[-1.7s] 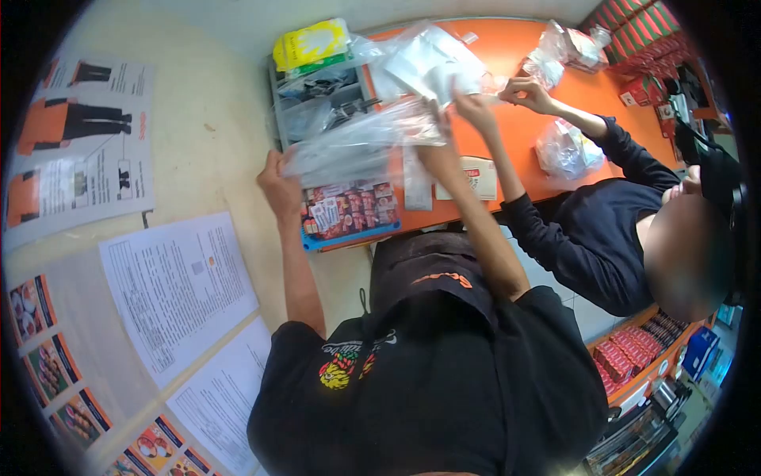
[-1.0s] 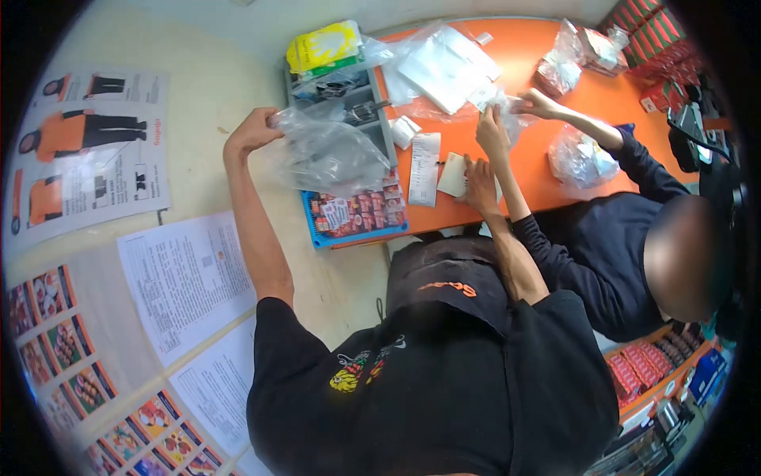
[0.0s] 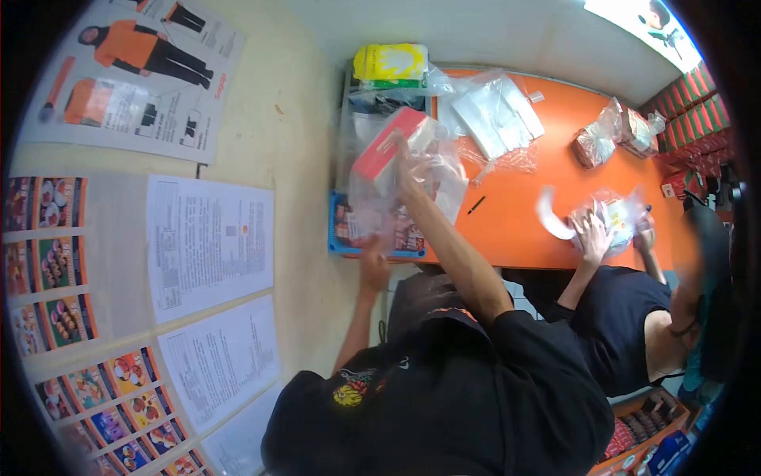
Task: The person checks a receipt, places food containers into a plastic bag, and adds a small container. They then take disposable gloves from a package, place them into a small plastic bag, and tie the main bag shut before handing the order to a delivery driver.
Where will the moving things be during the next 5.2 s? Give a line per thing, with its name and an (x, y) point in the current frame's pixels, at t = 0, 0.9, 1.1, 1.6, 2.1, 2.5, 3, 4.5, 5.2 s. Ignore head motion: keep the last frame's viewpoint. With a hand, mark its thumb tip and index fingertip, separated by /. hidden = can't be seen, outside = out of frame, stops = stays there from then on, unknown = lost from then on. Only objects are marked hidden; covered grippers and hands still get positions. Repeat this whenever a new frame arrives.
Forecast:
clear plastic carrier bag: (398, 184) (521, 234) (519, 240) (511, 238) (521, 244) (518, 242) (521, 240) (510, 234) (510, 234)
red and white food box: (392, 149) (508, 241) (509, 242) (508, 241) stops
white paper receipt: (449, 200) (449, 200) (449, 200) (521, 176) (538, 221) (506, 248) (501, 225) hidden hidden
left hand: (383, 256)/(390, 240) (503, 246)/(508, 224) (500, 262)/(501, 236) (492, 237)/(494, 232) (500, 235)/(499, 215) (503, 258)/(510, 253) (504, 246)/(510, 229) (353, 133)/(348, 125) (437, 135)/(438, 128)
right hand: (396, 140)/(417, 142) (509, 246)/(509, 244) (480, 175)/(489, 192) (513, 191)/(517, 181) (539, 242)/(542, 237) (498, 252)/(495, 247) (510, 230)/(526, 214) (439, 147)/(444, 143) (488, 149)/(493, 142)

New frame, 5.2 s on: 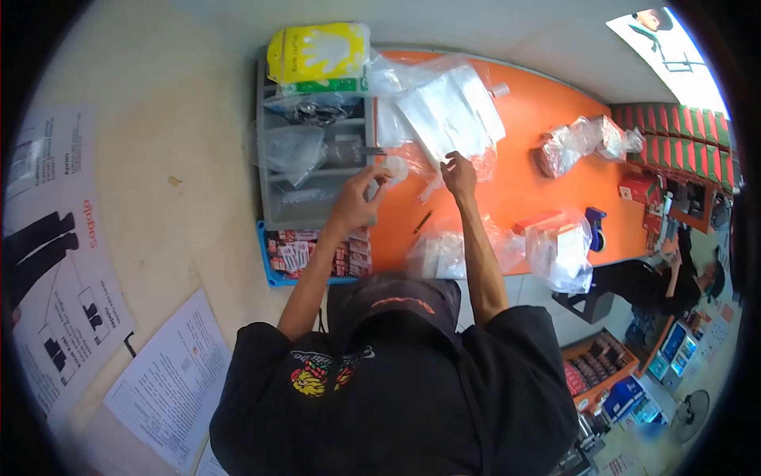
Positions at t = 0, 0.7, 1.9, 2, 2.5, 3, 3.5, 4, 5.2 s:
yellow pack of disposable gloves: (317, 54) (315, 53) (330, 202) (342, 208) (373, 261) (391, 330) (400, 377) (408, 391) (447, 343)
left hand: (385, 184)/(387, 174) (346, 67)/(340, 52) (299, 178)/(309, 166) (324, 209)/(323, 188) (336, 276)/(338, 242) (383, 348)/(385, 302) (405, 387)/(405, 367) (406, 400)/(420, 392) (411, 370)/(410, 367)
right hand: (440, 163)/(447, 155) (357, 51)/(360, 48) (339, 187)/(337, 160) (353, 184)/(357, 170) (423, 274)/(435, 235) (420, 338)/(436, 329) (417, 398)/(423, 398) (458, 394)/(460, 403) (497, 370)/(489, 369)

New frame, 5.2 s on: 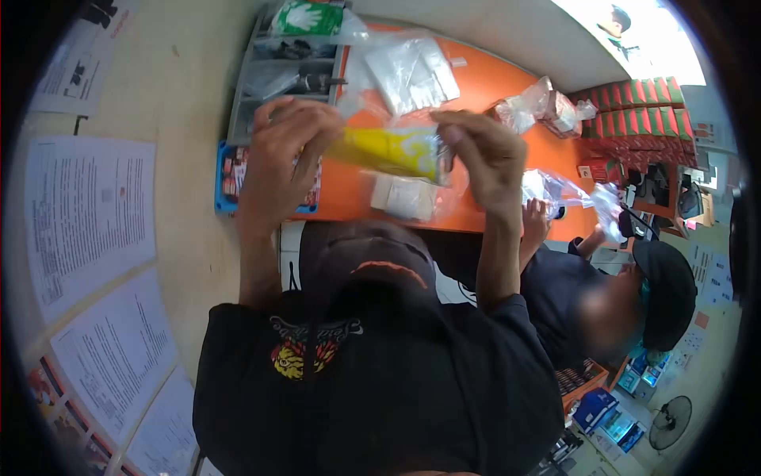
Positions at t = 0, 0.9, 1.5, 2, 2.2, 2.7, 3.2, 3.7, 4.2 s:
yellow pack of disposable gloves: (386, 151) (410, 116) (416, 106) (418, 115) (431, 138) (428, 142) (407, 143) (415, 139) (428, 142)
left hand: (340, 138)/(339, 132) (387, 116)/(389, 103) (376, 158)/(370, 106) (433, 167)/(412, 79) (422, 137)/(415, 96) (377, 97)/(399, 105) (338, 89)/(366, 88) (372, 87)/(361, 72) (378, 136)/(389, 126)
right hand: (447, 138)/(436, 133) (445, 141)/(460, 89) (494, 80)/(488, 83) (448, 90)/(450, 101) (430, 103)/(435, 89) (475, 120)/(484, 98) (483, 132)/(471, 110) (442, 129)/(446, 123) (418, 124)/(432, 90)

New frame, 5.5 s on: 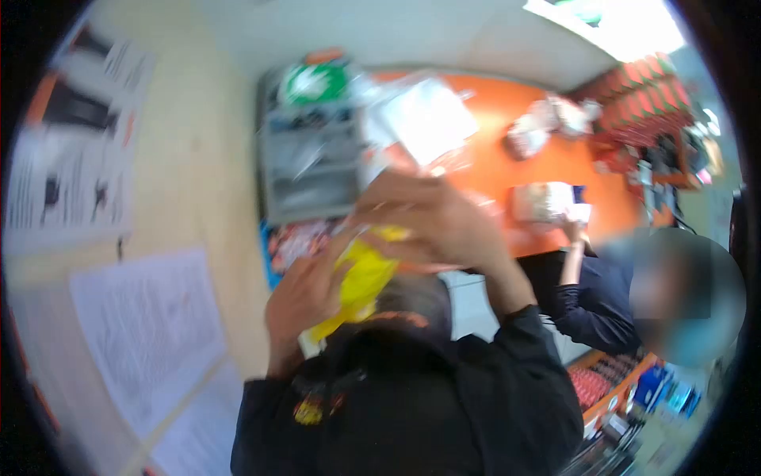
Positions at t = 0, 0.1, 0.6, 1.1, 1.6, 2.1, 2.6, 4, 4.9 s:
yellow pack of disposable gloves: (359, 276) (362, 275) (380, 255) (373, 230) (302, 191) (223, 89) (298, 82) stops
green pack of disposable gloves: (314, 83) (314, 83) (314, 83) (314, 83) (314, 83) (309, 56) (386, 71) (373, 233) (380, 237)
left hand: (348, 265)/(351, 225) (354, 260)/(364, 221) (365, 234)/(367, 221) (320, 209)/(328, 199) (261, 170)/(259, 163) (189, 75)/(170, 81) (363, 50)/(366, 50) (369, 218)/(359, 185) (346, 199)/(326, 178)
right hand: (374, 244)/(368, 223) (391, 240)/(386, 222) (429, 202)/(435, 183) (419, 195)/(412, 200) (357, 145)/(364, 141) (318, 61)/(319, 59) (429, 52)/(428, 46) (395, 200)/(388, 182) (394, 201)/(394, 186)

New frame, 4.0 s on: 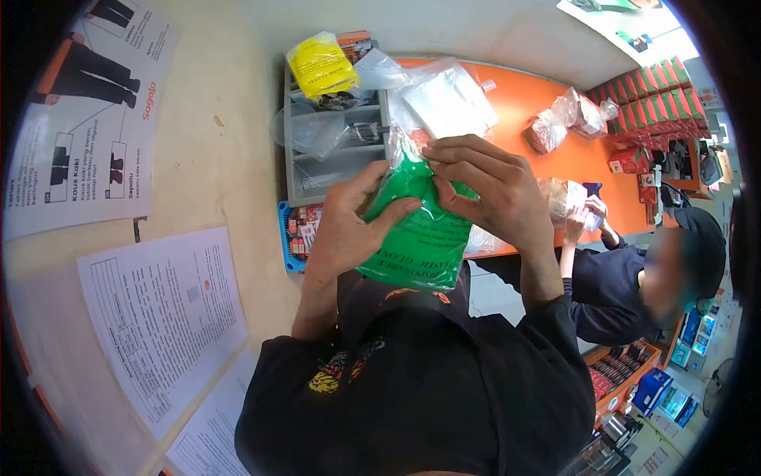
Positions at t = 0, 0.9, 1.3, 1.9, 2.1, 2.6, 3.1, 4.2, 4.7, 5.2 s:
green pack of disposable gloves: (419, 220) (414, 228) (390, 224) (403, 209) (407, 212) (427, 194) (423, 224) (417, 209) (402, 241) (409, 263)
left hand: (417, 205)/(406, 171) (389, 184)/(369, 162) (367, 199)/(352, 173) (371, 174)/(350, 146) (373, 169)/(359, 144) (420, 187)/(401, 149) (405, 182)/(416, 181) (403, 200)/(401, 188) (422, 208)/(414, 205) (429, 232)/(431, 231)
right hand: (443, 188)/(441, 170) (436, 189)/(437, 174) (484, 138)/(493, 127) (463, 188)/(450, 179) (457, 175)/(446, 168) (421, 181)/(421, 182) (431, 172)/(434, 155) (435, 180)/(426, 180) (432, 226)/(425, 210) (449, 248)/(451, 235)

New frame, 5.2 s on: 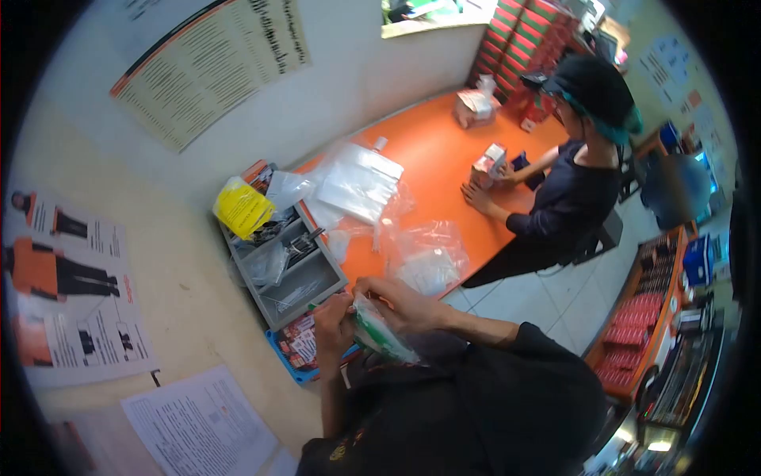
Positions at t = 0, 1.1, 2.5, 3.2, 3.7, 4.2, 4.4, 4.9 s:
green pack of disposable gloves: (378, 330) (512, 324) (275, 197) stops
white plastic spoon: hidden hidden hidden hidden hidden (507, 224) (496, 230) (480, 246)
left hand: (351, 302)/(353, 300) (580, 295)/(576, 293) (361, 268)/(342, 260) (447, 288)/(448, 284) (503, 255)/(500, 248) (501, 244)/(497, 244) (494, 243)/(492, 243) (478, 254)/(477, 256)
right hand: (365, 306)/(360, 296) (597, 312)/(591, 311) (478, 343)/(479, 341) (464, 313)/(464, 308) (514, 244)/(513, 243) (505, 215)/(504, 211) (503, 226)/(503, 221) (502, 242)/(503, 240)

